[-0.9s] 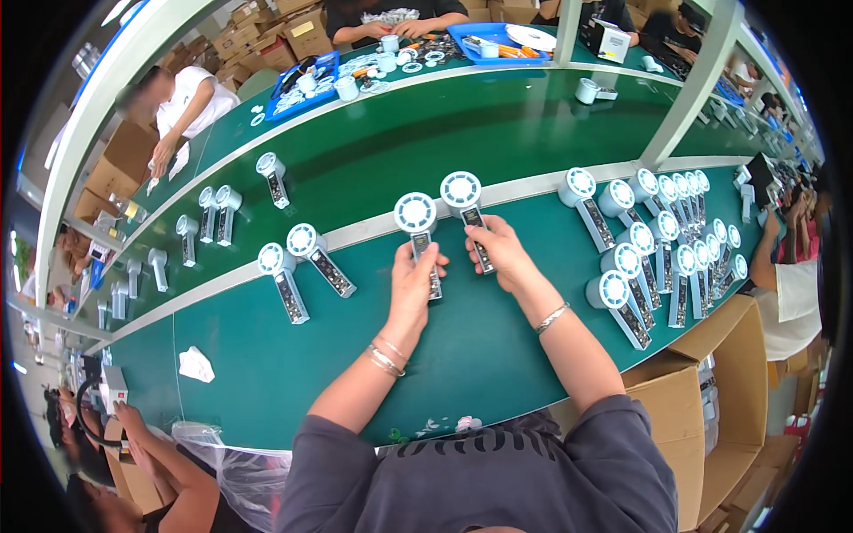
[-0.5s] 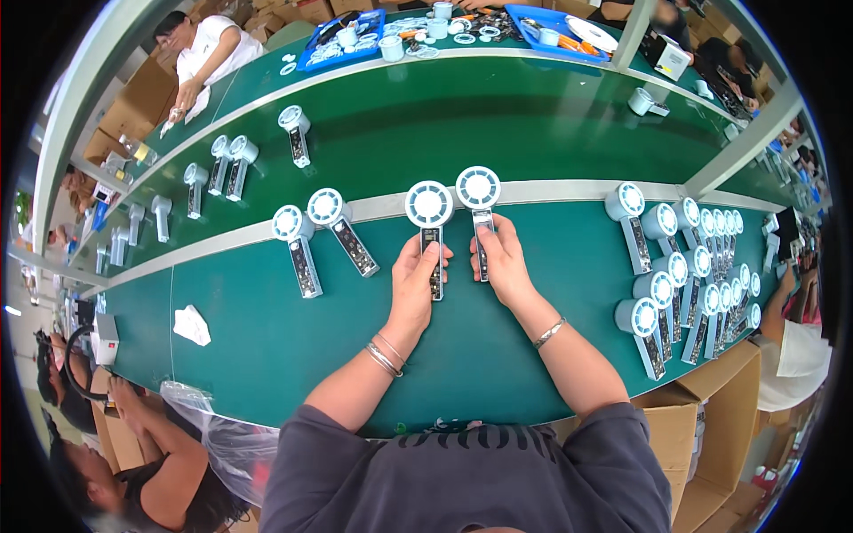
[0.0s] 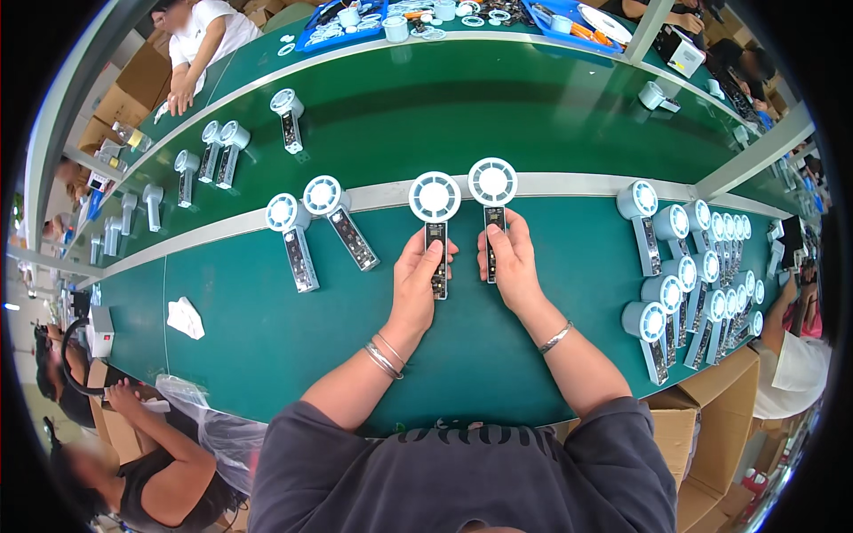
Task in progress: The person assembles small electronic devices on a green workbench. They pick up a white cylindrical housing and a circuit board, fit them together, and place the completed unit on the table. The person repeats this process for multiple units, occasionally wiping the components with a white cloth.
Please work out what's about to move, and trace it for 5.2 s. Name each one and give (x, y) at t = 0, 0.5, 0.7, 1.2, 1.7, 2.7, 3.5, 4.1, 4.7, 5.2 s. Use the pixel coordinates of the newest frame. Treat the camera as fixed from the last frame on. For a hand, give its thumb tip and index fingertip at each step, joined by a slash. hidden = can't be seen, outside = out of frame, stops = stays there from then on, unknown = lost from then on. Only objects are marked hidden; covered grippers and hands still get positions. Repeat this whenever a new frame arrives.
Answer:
left hand: (435, 240)/(446, 237) (433, 241)/(441, 233) (436, 243)/(440, 230) (434, 243)/(437, 226) stops

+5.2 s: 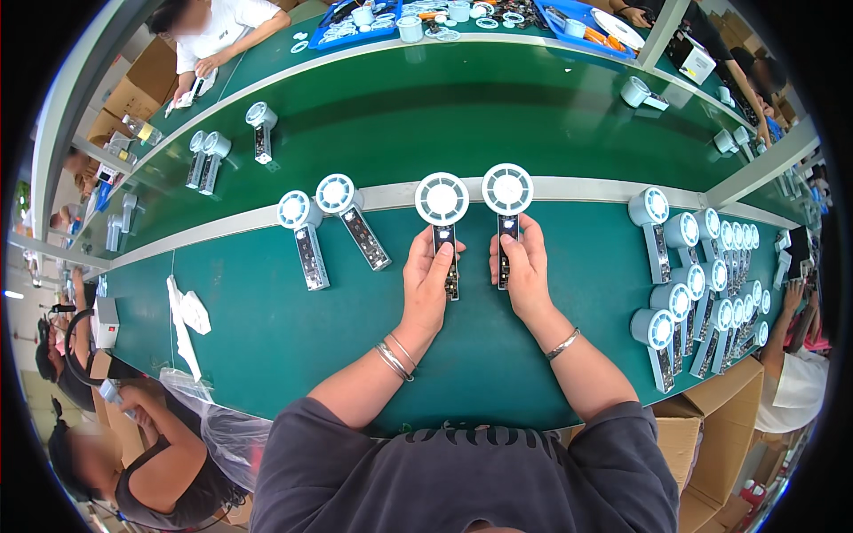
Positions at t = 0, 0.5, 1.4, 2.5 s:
light blue handheld fan with exposed circuit board: (444, 228) (445, 228) (212, 284) (176, 334)
light blue handheld fan with exposed circuit board: (509, 219) (508, 219) (239, 257) (202, 322)
left hand: (448, 246)/(448, 226) (449, 245)/(450, 227) (226, 277)/(230, 270) (465, 361)/(473, 337)

